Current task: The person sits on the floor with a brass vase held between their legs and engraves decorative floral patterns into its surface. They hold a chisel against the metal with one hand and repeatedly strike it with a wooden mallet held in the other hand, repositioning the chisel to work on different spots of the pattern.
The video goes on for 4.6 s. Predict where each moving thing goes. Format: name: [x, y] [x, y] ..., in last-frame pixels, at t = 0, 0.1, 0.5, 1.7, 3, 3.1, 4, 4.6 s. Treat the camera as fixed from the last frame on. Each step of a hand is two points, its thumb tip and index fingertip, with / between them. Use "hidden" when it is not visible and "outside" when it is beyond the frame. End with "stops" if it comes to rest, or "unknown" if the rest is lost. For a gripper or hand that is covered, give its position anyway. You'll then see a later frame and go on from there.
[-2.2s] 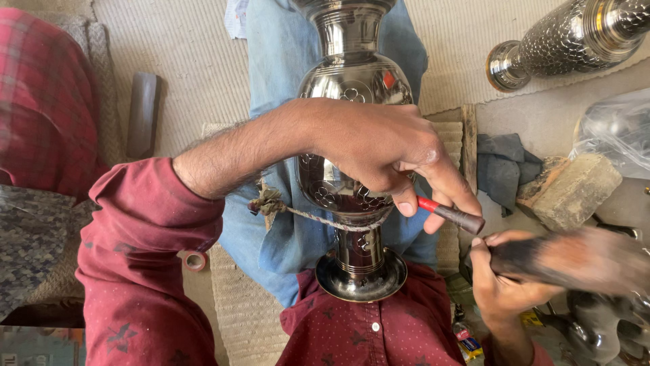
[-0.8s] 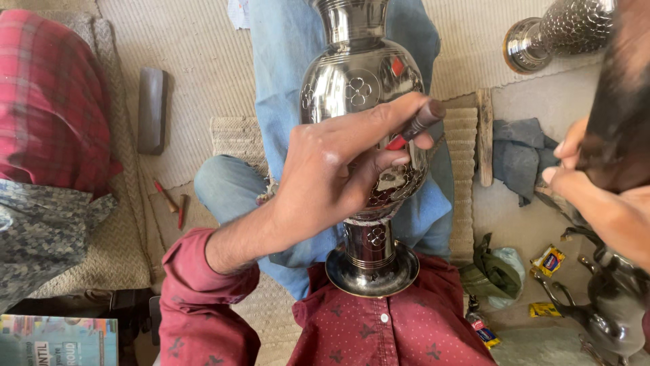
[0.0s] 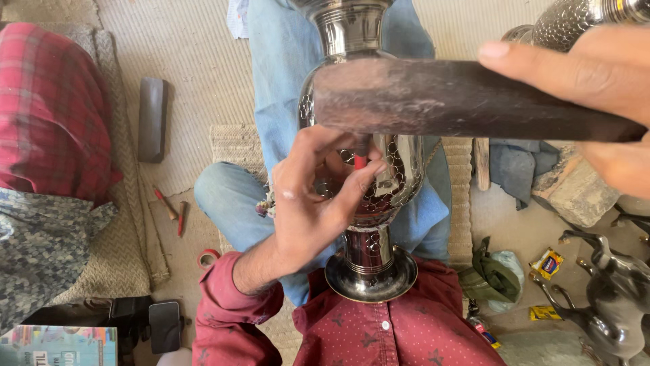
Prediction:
red-banded engraving chisel: [361, 158] [383, 148] [431, 158] [417, 155] [392, 144] [397, 138] [442, 160] [455, 192]
dark wooden mallet stick: [477, 100] [513, 83] [620, 209] [645, 141] [539, 56] [572, 48] [590, 126] [633, 225]
left hand: [378, 159]/[354, 124] [389, 165]/[378, 113] [423, 183]/[460, 126] [410, 172]/[431, 128] [392, 153]/[373, 98] [399, 158]/[393, 97] [430, 183]/[467, 131] [433, 208]/[495, 176]
right hand: [590, 124]/[532, 67] [580, 137]/[564, 87] [582, 190]/[605, 180] [600, 184]/[622, 184] [506, 77]/[516, 71] [526, 89]/[536, 83] [582, 188]/[590, 186] [592, 218]/[613, 221]

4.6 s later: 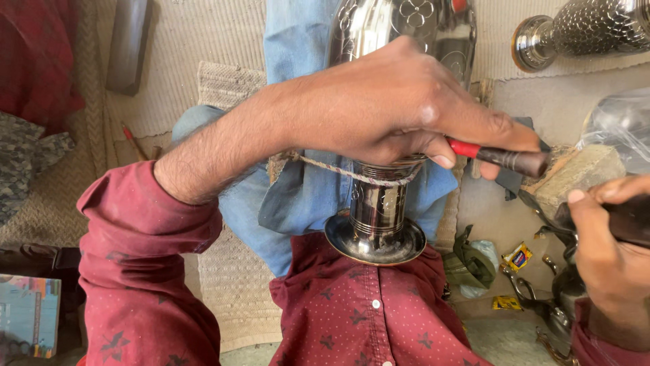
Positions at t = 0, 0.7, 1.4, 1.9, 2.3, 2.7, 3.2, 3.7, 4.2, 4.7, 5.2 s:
red-banded engraving chisel: [485, 154] [461, 112] [384, 112] [403, 106] [419, 100] [451, 109] [485, 150] [489, 189] [500, 173] [453, 121] hidden
dark wooden mallet stick: [620, 221] outside [505, 51] [465, 116] [564, 33] [598, 100] [639, 182] [601, 227] [644, 204] [601, 76] [479, 71]
left hand: [455, 171]/[538, 136] [434, 132]/[474, 80] [393, 119]/[385, 88] [371, 144]/[328, 111] [414, 116]/[419, 68] [438, 130]/[463, 73] [442, 154]/[525, 131] [454, 188]/[478, 174] [452, 154]/[539, 146] [413, 136]/[440, 102] [380, 125]/[370, 117]
right hand: [581, 211]/[602, 215] [608, 169]/[605, 158] [474, 48]/[474, 34] [560, 70]/[563, 58] [513, 62]/[518, 50] [570, 116]/[578, 105] [595, 195]/[611, 189] [576, 207]/[589, 212] [588, 205]/[606, 204] [555, 126]/[569, 119] [491, 77]/[504, 67]

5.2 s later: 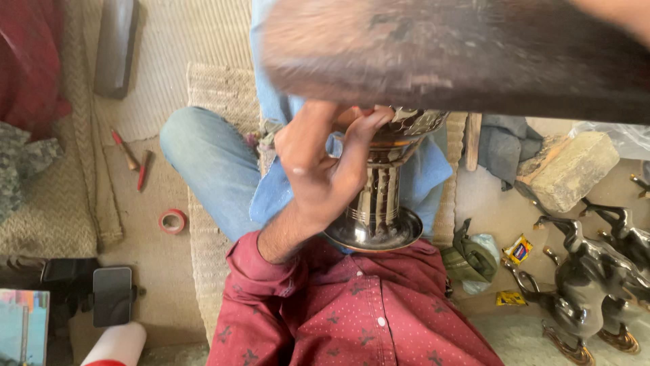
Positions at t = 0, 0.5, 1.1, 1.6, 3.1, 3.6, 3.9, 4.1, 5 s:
red-banded engraving chisel: hidden hidden [395, 97] [423, 104] [479, 175] [477, 128] [443, 120] [444, 127] hidden
dark wooden mallet stick: [467, 61] hidden hidden hidden [610, 223] [599, 199] [637, 166] [609, 166] [464, 166]
left hand: [371, 114]/[360, 106] [355, 126]/[313, 113] [402, 102]/[397, 67] [430, 117]/[446, 75] [443, 169]/[494, 155] [438, 138]/[517, 122] [424, 136]/[456, 91] [412, 138]/[448, 102] [356, 140]/[349, 124]

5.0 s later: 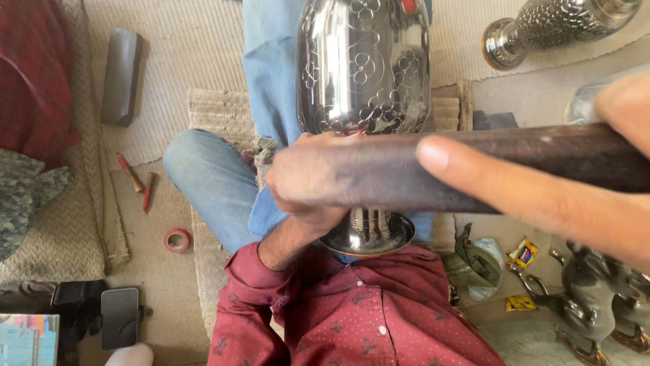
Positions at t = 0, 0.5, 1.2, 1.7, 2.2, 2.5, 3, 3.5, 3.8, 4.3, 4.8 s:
red-banded engraving chisel: hidden hidden hidden [338, 138] [344, 138] [346, 139] [350, 139] [285, 126] [336, 101] [410, 116] [423, 108]
dark wooden mallet stick: [457, 171] [376, 176] [484, 137] [485, 169] [450, 178] [450, 173] [461, 182] [503, 160] [551, 176] [632, 172] [629, 74]
left hand: [349, 151]/[340, 136] [356, 154]/[353, 138] [368, 153]/[385, 142] [361, 138]/[349, 123] [360, 172]/[350, 140] [364, 174]/[357, 141] [363, 178]/[362, 149] [320, 129]/[297, 103] [354, 118]/[336, 69] [410, 125]/[399, 92] [431, 122]/[434, 84]
right hand: [506, 159]/[514, 156] [514, 132]/[522, 124] [529, 164]/[536, 148] [515, 186]/[521, 156] [501, 200]/[495, 161] [509, 162]/[543, 146] [509, 183]/[530, 151] [515, 175]/[524, 130] [441, 174]/[538, 123] [575, 170]/[595, 170] outside

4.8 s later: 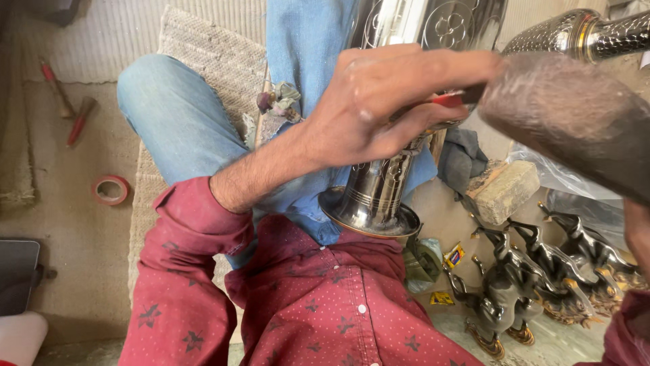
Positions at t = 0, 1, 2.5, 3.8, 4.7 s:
red-banded engraving chisel: [455, 99] [495, 168] [481, 174] [499, 156] [424, 103]
dark wooden mallet stick: [574, 120] [595, 235] [604, 243] [607, 237] hidden
left hand: [453, 115]/[482, 75] [467, 161]/[562, 184] [453, 154]/[523, 169] [436, 138]/[544, 134] [423, 115]/[428, 71]
right hand: [607, 195]/[634, 191] [551, 196]/[610, 217] [564, 202]/[616, 206] [556, 216]/[630, 213] [579, 171]/[614, 141]

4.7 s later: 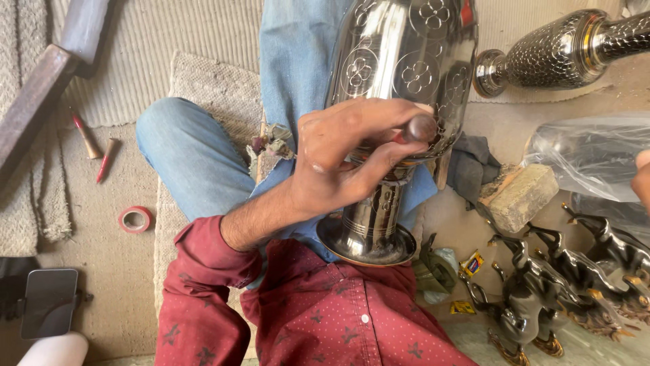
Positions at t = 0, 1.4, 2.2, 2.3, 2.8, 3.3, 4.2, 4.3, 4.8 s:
red-banded engraving chisel: [414, 131] [467, 144] [473, 179] [465, 176] [472, 121] [473, 183] [451, 141] [431, 129] [406, 118]
dark wooden mallet stick: hidden [630, 184] [616, 219] [562, 193] [582, 165] [601, 250] [645, 165] [551, 127] [503, 122]
left hand: [415, 140]/[414, 103] [430, 150]/[477, 118] [433, 180]/[499, 163] [425, 166]/[500, 161] [455, 162]/[500, 102] [434, 186]/[523, 189] [420, 157]/[461, 115] [424, 141]/[445, 91] [401, 143]/[387, 114]
right hand: [595, 178]/[629, 147] [590, 195]/[592, 179] [558, 200]/[569, 202] [565, 206]/[560, 200] [554, 204]/[630, 173] [555, 209]/[624, 211] [593, 167]/[609, 165] [590, 156]/[605, 151] [573, 115]/[580, 100]

